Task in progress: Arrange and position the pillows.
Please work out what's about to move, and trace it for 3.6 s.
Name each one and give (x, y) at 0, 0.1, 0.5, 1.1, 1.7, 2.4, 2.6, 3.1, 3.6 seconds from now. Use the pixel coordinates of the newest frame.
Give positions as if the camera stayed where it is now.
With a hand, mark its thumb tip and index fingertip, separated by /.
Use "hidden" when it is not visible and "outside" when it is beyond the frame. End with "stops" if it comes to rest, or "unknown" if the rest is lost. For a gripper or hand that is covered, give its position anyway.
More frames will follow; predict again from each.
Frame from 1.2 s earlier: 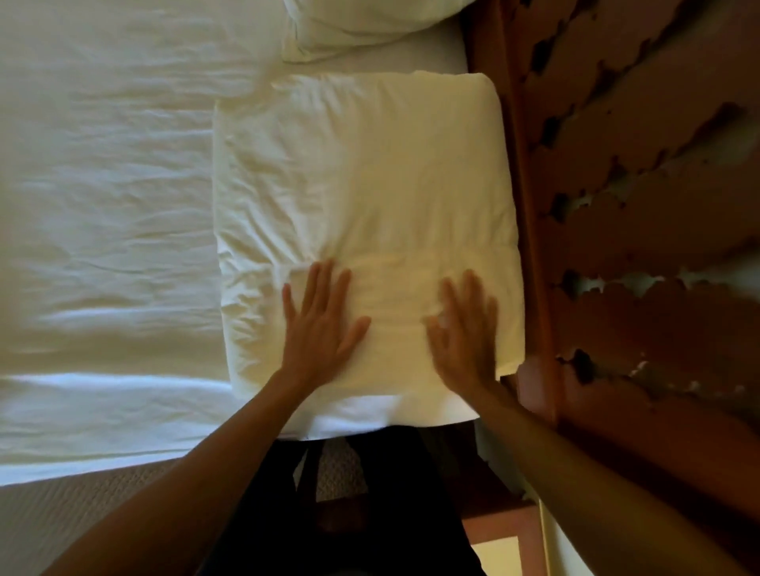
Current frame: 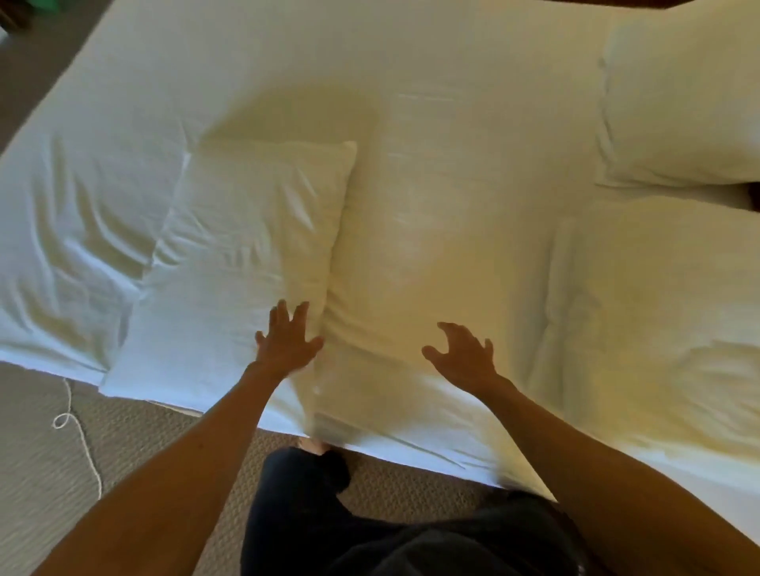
white rectangular pillow: (240, 276) (240, 276) (238, 274) (406, 263) outside outside outside (753, 327) (746, 344)
left hand: (323, 336)/(302, 301) (264, 304)/(243, 278) (150, 267)/(164, 300) (280, 209)/(285, 234) (749, 285)/(700, 315) (711, 278)/(678, 247) outside/(738, 187) (702, 203)/(679, 186) (678, 276)/(680, 301)
right hand: (425, 347)/(439, 323) (361, 326)/(380, 307) (298, 273)/(296, 295) (531, 230)/(514, 240) outside outside outside outside outside

